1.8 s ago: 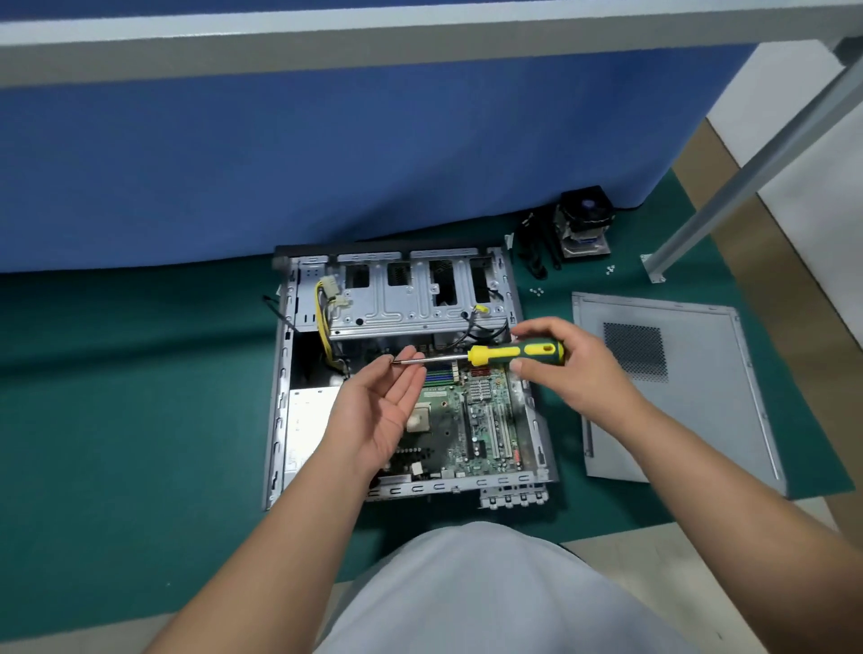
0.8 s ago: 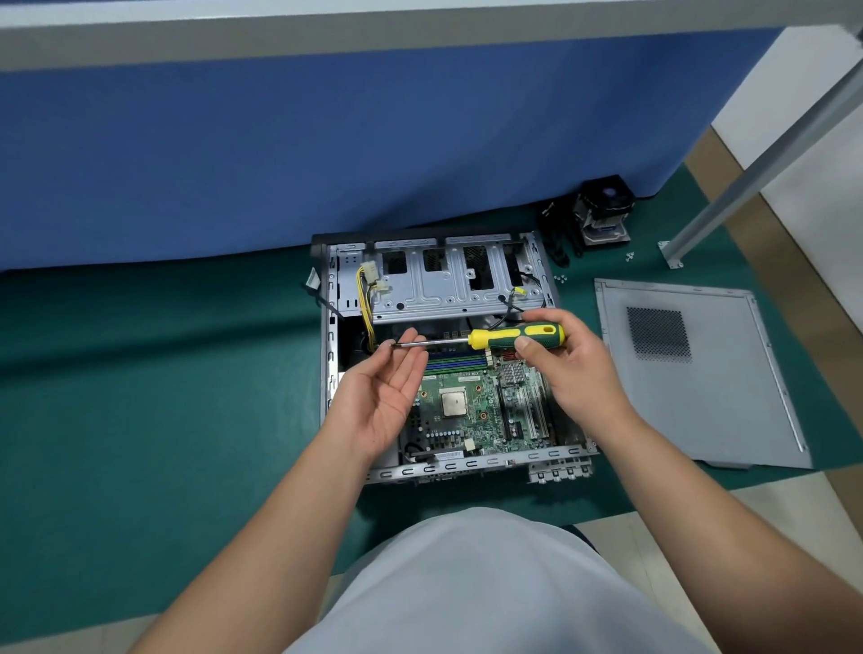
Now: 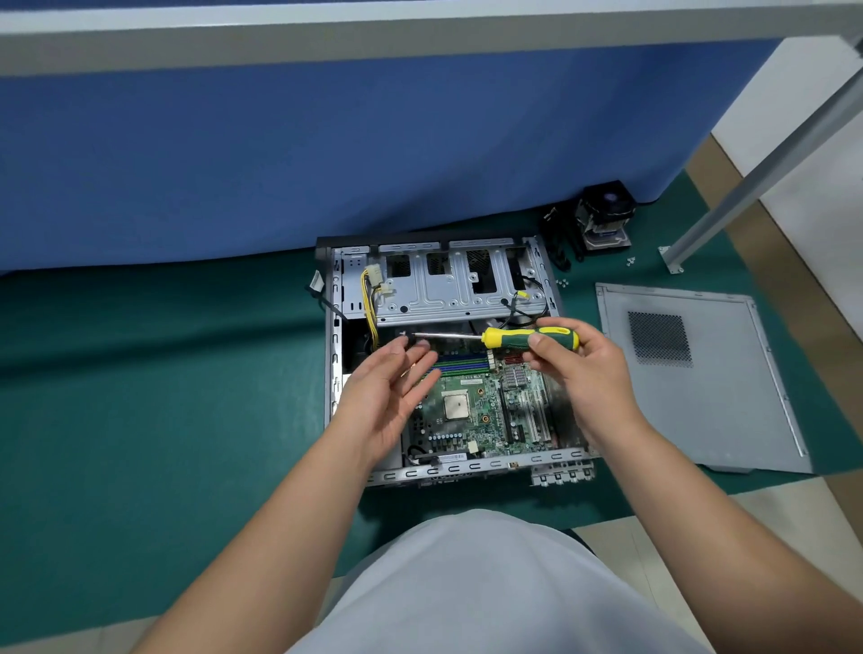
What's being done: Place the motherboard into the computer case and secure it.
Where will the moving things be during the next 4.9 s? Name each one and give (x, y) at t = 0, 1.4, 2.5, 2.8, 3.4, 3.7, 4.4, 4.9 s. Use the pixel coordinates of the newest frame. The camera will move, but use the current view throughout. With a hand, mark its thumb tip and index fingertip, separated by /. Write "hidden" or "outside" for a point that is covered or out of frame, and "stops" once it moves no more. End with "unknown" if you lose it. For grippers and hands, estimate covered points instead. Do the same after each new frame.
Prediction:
yellow and green screwdriver: (492, 338) (416, 343) (410, 355) (404, 354) (406, 345) (408, 354) stops
left hand: (402, 357)/(410, 346) (375, 355)/(377, 361) (375, 356)/(377, 361) (376, 357)/(378, 361) (387, 388)/(386, 363) (388, 406)/(385, 371) (391, 432)/(402, 393) (390, 432)/(400, 394)
right hand: (533, 339)/(537, 323) (418, 338)/(414, 310) (392, 343)/(415, 319) (388, 331)/(400, 326) (394, 341)/(411, 321) (385, 334)/(412, 323) (428, 342)/(409, 340) (397, 331)/(420, 332)

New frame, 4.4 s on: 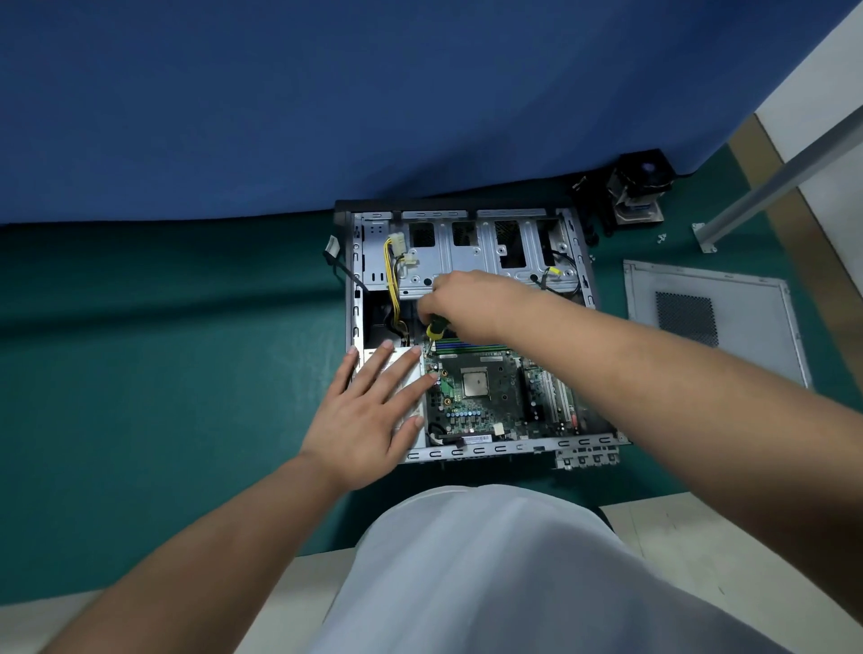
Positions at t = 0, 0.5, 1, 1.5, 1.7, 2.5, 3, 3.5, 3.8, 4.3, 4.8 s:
yellow and green screwdriver: (434, 332) (435, 332) (432, 330) (436, 332) (432, 334) (433, 334) (433, 332) (435, 332) (434, 328) (435, 331) (519, 328)
left hand: (414, 411)/(424, 371) (412, 411)/(423, 372) (413, 412)/(425, 372) (412, 411)/(424, 372) (413, 410)/(423, 372) (413, 410)/(424, 372) (412, 410)/(424, 373) (413, 409)/(424, 374) (414, 408)/(425, 373) (415, 412)/(428, 374) (489, 317)/(500, 328)
right hand: (454, 319)/(434, 316) (422, 306)/(445, 308) (406, 309)/(449, 305) (430, 322)/(440, 304) (420, 317)/(443, 311) (422, 312)/(441, 308) (410, 314)/(446, 306) (421, 303)/(445, 302) (438, 323)/(427, 299) (425, 304)/(451, 295) (560, 343)/(561, 338)

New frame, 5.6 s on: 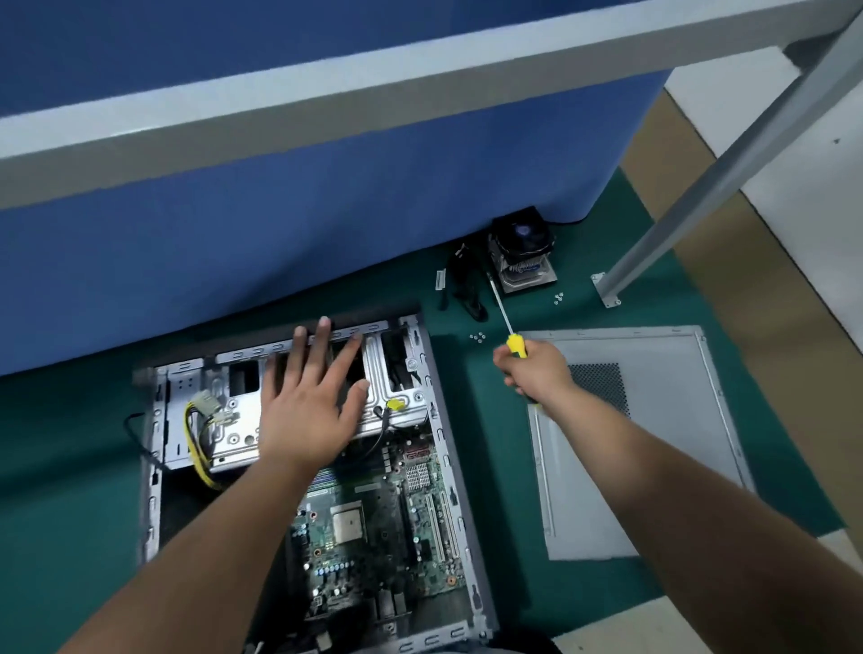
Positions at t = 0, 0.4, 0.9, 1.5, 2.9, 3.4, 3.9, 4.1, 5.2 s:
yellow and green screwdriver: (515, 342) (478, 324) (482, 322) (419, 474) (378, 499) (383, 500) (395, 494) (399, 493) (400, 470)
small metal screw: hidden hidden hidden (372, 502) (267, 516) (275, 514) (296, 506) (294, 507) (372, 503)
left hand: (360, 380)/(352, 335) (354, 383)/(349, 336) (353, 382)/(350, 336) (362, 507)/(371, 500) (267, 526)/(278, 518) (278, 523)/(292, 514) (291, 523)/(301, 506) (289, 522)/(302, 511) (248, 519)/(256, 463)
right hand: (498, 355)/(499, 362) (477, 338)/(475, 331) (470, 336)/(471, 342) (369, 511)/(382, 498) (424, 499)/(434, 469) (428, 500)/(438, 469) (428, 488)/(456, 453) (437, 490)/(461, 460) (402, 457)/(427, 431)

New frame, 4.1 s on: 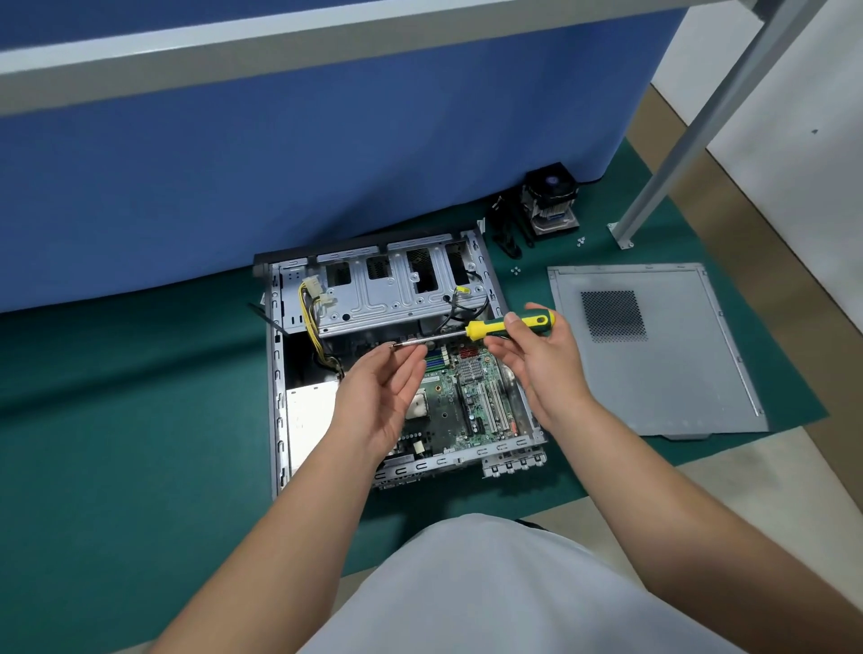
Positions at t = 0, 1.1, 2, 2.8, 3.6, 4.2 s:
yellow and green screwdriver: (476, 330) (471, 326) (463, 334) (455, 341) stops
small metal screw: (395, 344) (450, 352) hidden hidden hidden hidden
left hand: (393, 352)/(400, 350) (352, 367)/(355, 328) stops
right hand: (509, 318)/(522, 308) (474, 314)/(492, 297) (462, 327)/(477, 306) (441, 325)/(460, 315) (450, 327)/(443, 314) (441, 316)/(467, 308)

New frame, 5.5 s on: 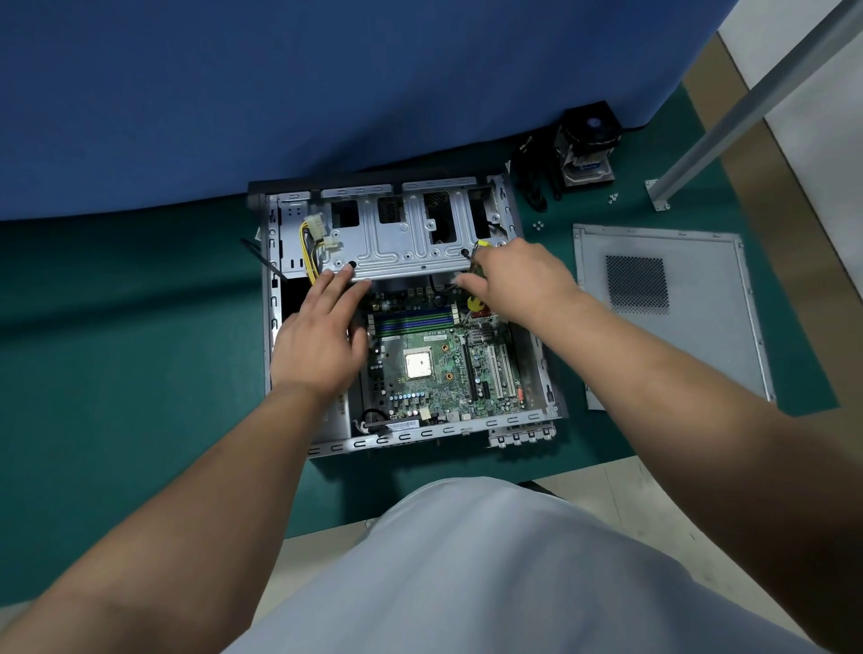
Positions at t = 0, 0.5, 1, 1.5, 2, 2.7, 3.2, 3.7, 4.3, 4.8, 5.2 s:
yellow and green screwdriver: (475, 303) (469, 301) (474, 299) (474, 300) (474, 301) (476, 298) (477, 300) (477, 301) (485, 299) (524, 276) (586, 228)
left hand: (357, 328)/(363, 279) (357, 327)/(363, 280) (421, 375)/(449, 345) (409, 386)/(446, 350) (407, 384)/(445, 351) (403, 382)/(445, 351) (403, 383)/(446, 350) (402, 387)/(446, 351) (438, 368)/(449, 342) (499, 257)/(508, 267) (465, 204)/(461, 178)
right hand: (463, 275)/(488, 271) (463, 279)/(486, 266) (458, 280)/(488, 267) (459, 277)/(488, 266) (462, 276)/(487, 270) (465, 271)/(496, 267) (474, 280)/(484, 269) (468, 274)/(486, 267) (488, 275)/(497, 274) (553, 294)/(554, 282) (563, 246)/(562, 250)

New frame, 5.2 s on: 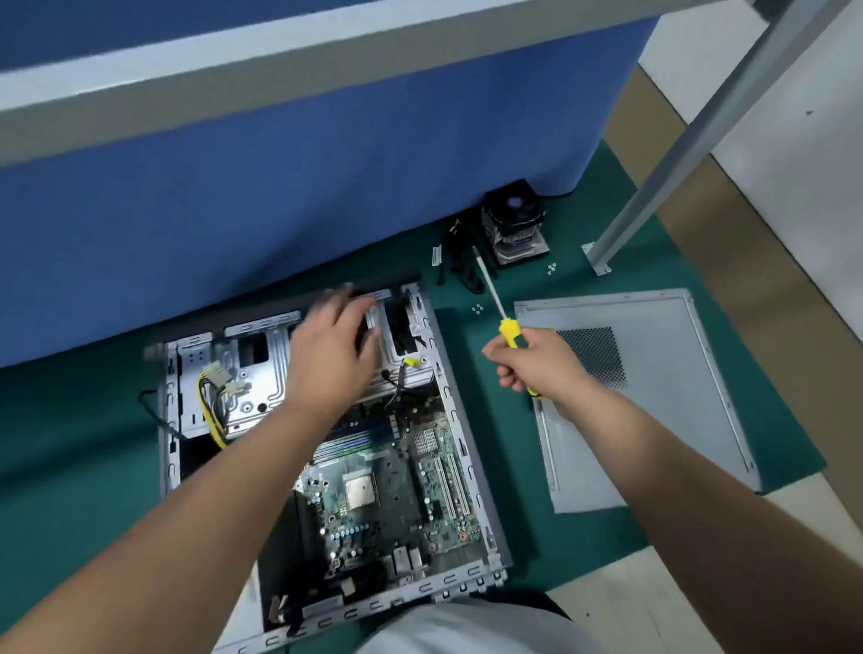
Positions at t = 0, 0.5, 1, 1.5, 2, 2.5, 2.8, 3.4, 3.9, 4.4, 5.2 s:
yellow and green screwdriver: (510, 329) (493, 302) (483, 305) (485, 309) (391, 439) (361, 455) (354, 463) (383, 422) (381, 428) (381, 428) (405, 455)
small metal screw: hidden hidden hidden hidden (352, 466) (327, 496) (301, 438) (291, 426) (286, 432) (291, 428) (319, 468)
left hand: (374, 327)/(369, 297) (351, 327)/(338, 287) (350, 329)/(336, 289) (348, 327)/(341, 292) (346, 476)/(355, 469) (319, 509)/(329, 502) (296, 440)/(295, 444) (284, 432)/(291, 436) (288, 435)/(293, 440) (291, 435)/(302, 437) outside/(295, 615)
right hand: (489, 351)/(490, 354) (478, 312)/(482, 315) (484, 313)/(487, 308) (469, 331)/(466, 332) (353, 474)/(363, 465) (322, 508)/(340, 487) (338, 521)/(358, 468) (433, 433)/(439, 401) (430, 437)/(436, 407) (430, 429)/(437, 407) (449, 452)/(460, 428)

